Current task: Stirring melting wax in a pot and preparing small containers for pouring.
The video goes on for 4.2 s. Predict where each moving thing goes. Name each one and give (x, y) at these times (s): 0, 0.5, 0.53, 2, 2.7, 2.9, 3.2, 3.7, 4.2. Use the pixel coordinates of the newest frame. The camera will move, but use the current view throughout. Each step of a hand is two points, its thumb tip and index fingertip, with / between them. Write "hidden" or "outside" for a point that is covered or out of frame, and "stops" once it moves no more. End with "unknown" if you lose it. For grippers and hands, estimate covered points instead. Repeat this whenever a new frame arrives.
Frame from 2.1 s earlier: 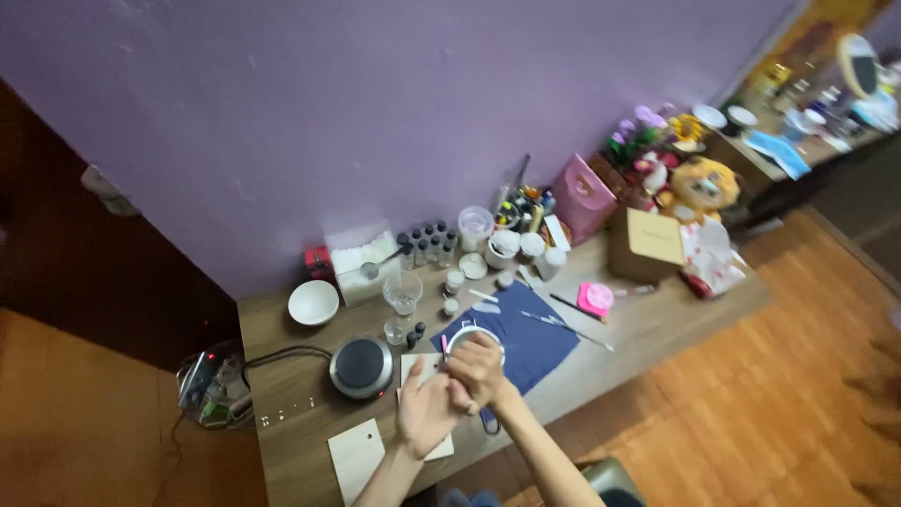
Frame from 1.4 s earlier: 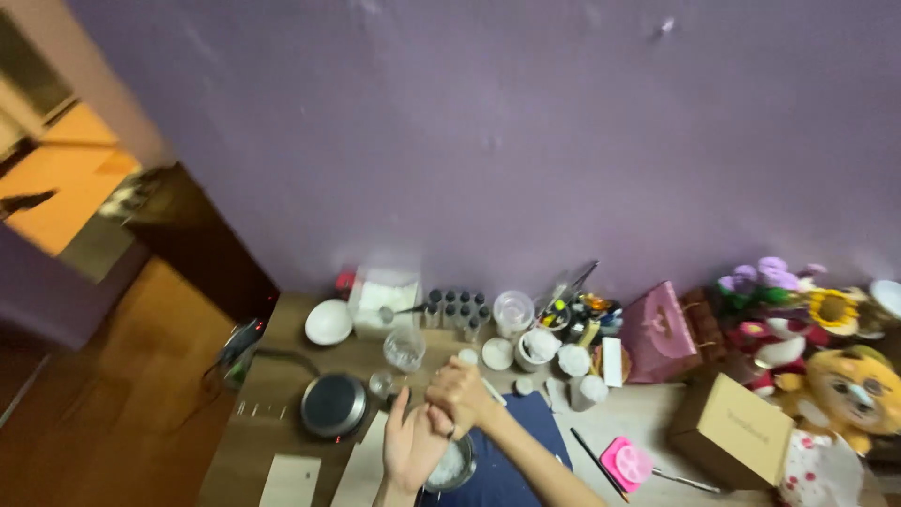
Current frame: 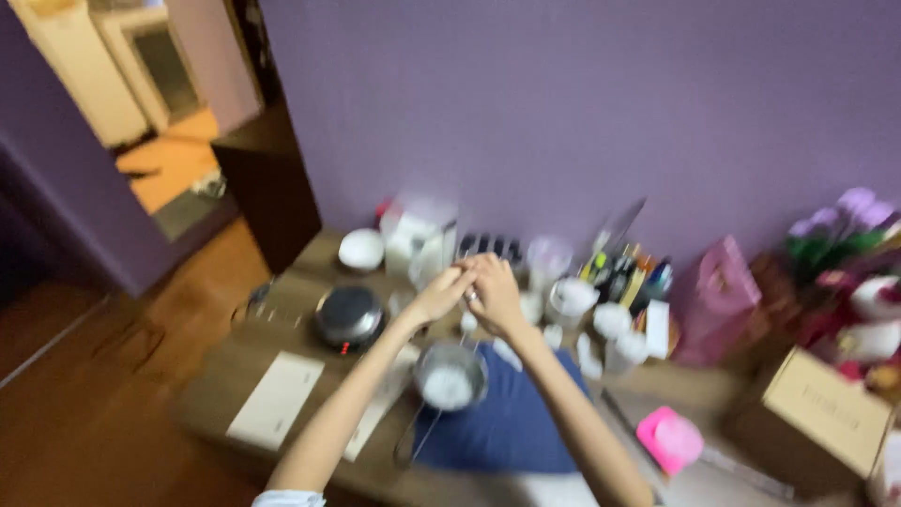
left hand: (477, 267)/(477, 289) (460, 355)/(458, 332) (456, 356)/(454, 333) (468, 333)/(467, 325) (468, 368)/(461, 360) (470, 366)/(458, 363) (467, 348)/(467, 348) (461, 357)/(465, 345) (446, 365)/(442, 364)
right hand: (464, 289)/(458, 272) (469, 375)/(463, 342) (468, 378)/(462, 347) (466, 355)/(467, 348) (469, 368)/(468, 361) (467, 369)/(469, 360) (471, 350)/(467, 347) (470, 356)/(467, 336) (478, 378)/(481, 367)

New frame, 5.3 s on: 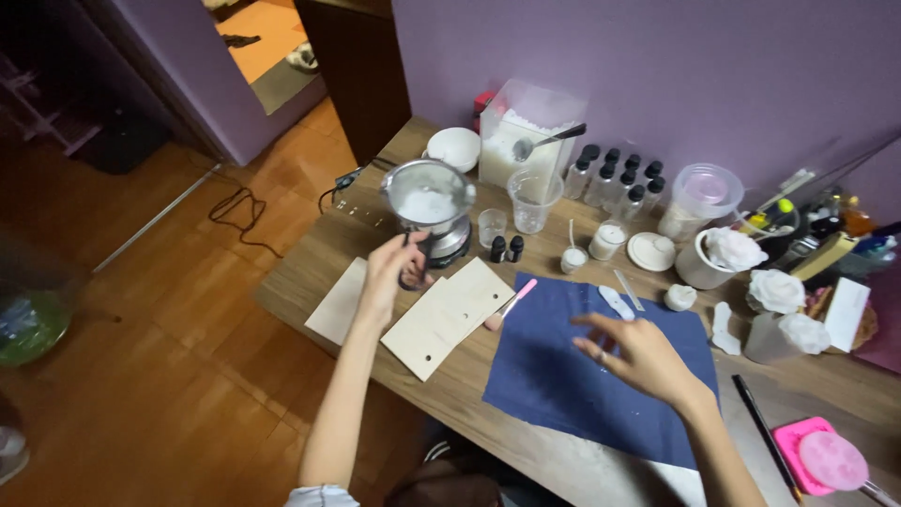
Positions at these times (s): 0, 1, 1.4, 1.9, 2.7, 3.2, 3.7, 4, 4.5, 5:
thin metal stirring spoon: hidden (725, 468) (725, 429) (604, 291) (459, 159) (457, 168) (452, 171) (441, 179) (435, 185) (462, 181)
left hand: (417, 246)/(428, 231) (412, 260)/(402, 244) (402, 262)/(385, 240) (427, 247)/(391, 224) (366, 196)/(373, 186) (399, 217)/(386, 187) (407, 226)/(393, 200) (403, 225)/(392, 199) (403, 228)/(394, 203) (387, 219)/(390, 203)
right hand: (576, 347)/(571, 329) (712, 455)/(724, 454) (721, 418)/(721, 418) (621, 265)/(609, 261) (448, 168)/(458, 172) (448, 173)/(455, 177) (439, 175)/(446, 180) (426, 185)/(435, 189) (425, 188)/(434, 192) (446, 184)/(452, 179)

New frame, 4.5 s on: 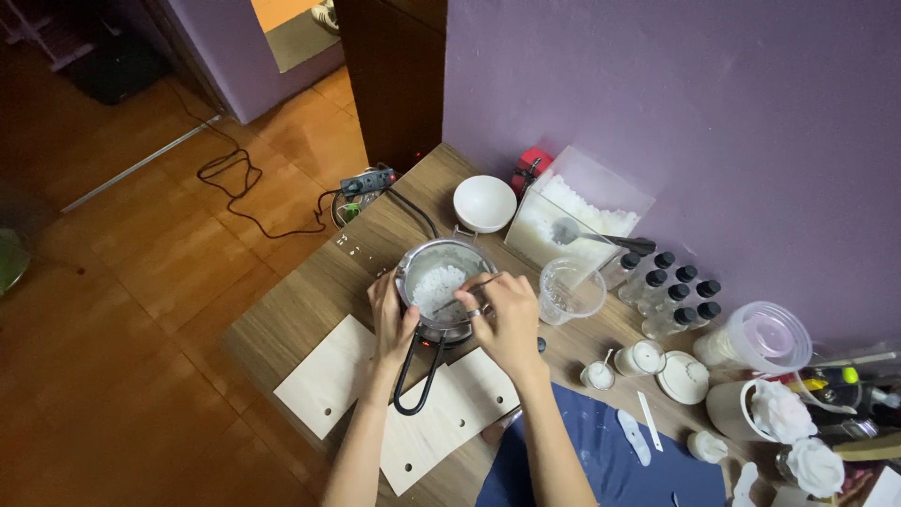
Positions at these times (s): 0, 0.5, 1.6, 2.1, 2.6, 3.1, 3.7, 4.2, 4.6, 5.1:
thin metal stirring spoon: (466, 292) (498, 287) (479, 303) stops
small clear glass cup: hidden hidden (534, 358) (565, 478) (571, 479) (531, 404) (414, 266) outside (576, 455) (568, 459)
left hand: (415, 313)/(408, 265) (398, 295)/(404, 267) (343, 322)/(354, 313) outside/(566, 451) (564, 497)/(568, 448) (528, 428)/(516, 370) (388, 279)/(402, 246) outside/(526, 479) (541, 446)/(541, 397) (459, 382)/(425, 348)
right hand: (453, 293)/(463, 296) (479, 286)/(487, 278) (558, 395)/(543, 380) outside/(583, 500) (573, 477)/(583, 455) (551, 393)/(552, 383) (465, 266)/(452, 238) outside/(504, 469) (578, 477)/(574, 429) (498, 347)/(514, 300)

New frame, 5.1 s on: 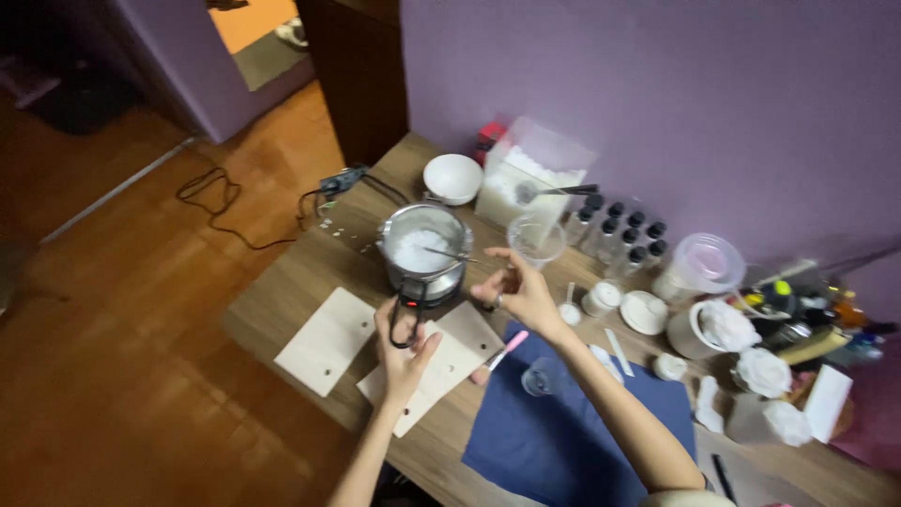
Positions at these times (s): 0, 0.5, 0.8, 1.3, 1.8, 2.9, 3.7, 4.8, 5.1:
thin metal stirring spoon: (450, 255) (462, 236) (460, 231) (454, 237) (430, 260) (452, 250) (461, 263) hidden hidden
left hand: (441, 330)/(408, 304) (417, 311)/(390, 292) (414, 314)/(388, 292) (411, 316)/(389, 292) (408, 315)/(387, 292) (401, 313)/(385, 288) (365, 356)/(379, 286) (385, 349)/(371, 283) (382, 353)/(382, 285)
right hand: (473, 295)/(484, 254) (464, 216)/(461, 221) (461, 214)/(470, 235) (456, 232)/(465, 243) (431, 251)/(434, 263) (460, 242)/(459, 249) (460, 249)/(462, 243) (446, 244)/(450, 237) (438, 236)/(436, 241)

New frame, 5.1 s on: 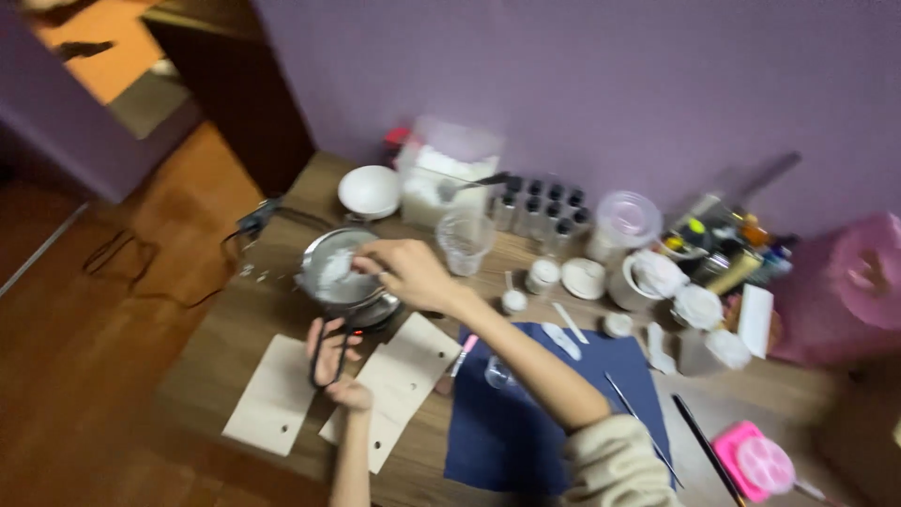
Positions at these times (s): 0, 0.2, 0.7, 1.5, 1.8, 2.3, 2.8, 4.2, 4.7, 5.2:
thin metal stirring spoon: hidden (376, 273) (379, 248) (384, 255) (387, 246) (388, 240) (389, 241) (361, 279) (367, 283) (382, 260)
left hand: (328, 394)/(316, 321) (327, 392)/(317, 319) (314, 397)/(316, 318) (319, 390)/(317, 317) (372, 331)/(301, 313) (379, 335)/(298, 304) (383, 333)/(302, 299) (384, 337)/(305, 301) (389, 332)/(320, 307) (359, 334)/(319, 324)
right hand: (356, 261)/(357, 265) (371, 260)/(380, 261) (373, 243)/(386, 257) (387, 231)/(389, 246) (387, 236)/(386, 242) (393, 229)/(393, 237) (394, 228)/(396, 238) (378, 269)/(382, 272) (374, 289)/(369, 284) (395, 256)/(382, 246)

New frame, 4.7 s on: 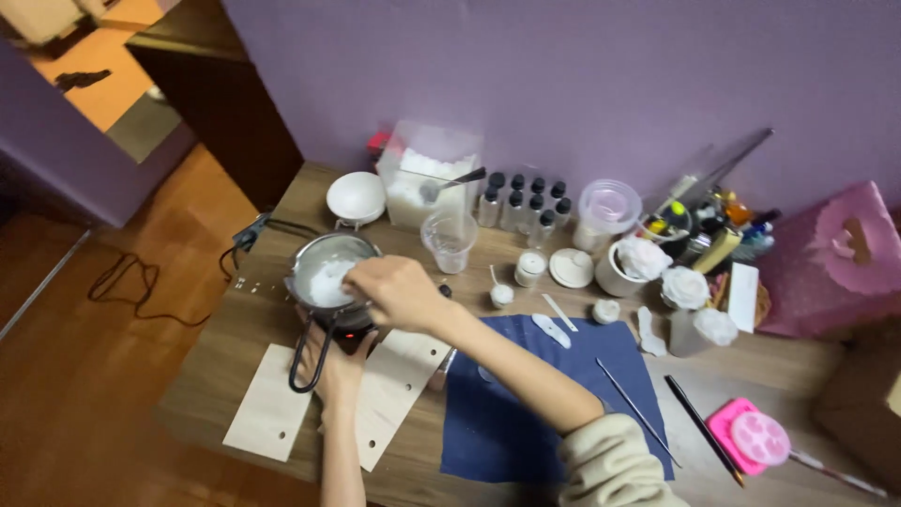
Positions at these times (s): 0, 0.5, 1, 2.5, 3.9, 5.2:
thin metal stirring spoon: (352, 289) (366, 265) (365, 279) (339, 291) (369, 269) (344, 262)
left hand: (382, 337)/(312, 317) (353, 340)/(312, 333) (328, 341)/(299, 336) (320, 351)/(295, 334) (324, 349)/(287, 343) (310, 360)/(286, 339)
right hand: (359, 294)/(354, 289) (378, 260)/(365, 252) (359, 279)/(377, 288) (337, 278)/(343, 279) (361, 254)/(373, 261) (358, 263)/(360, 264)

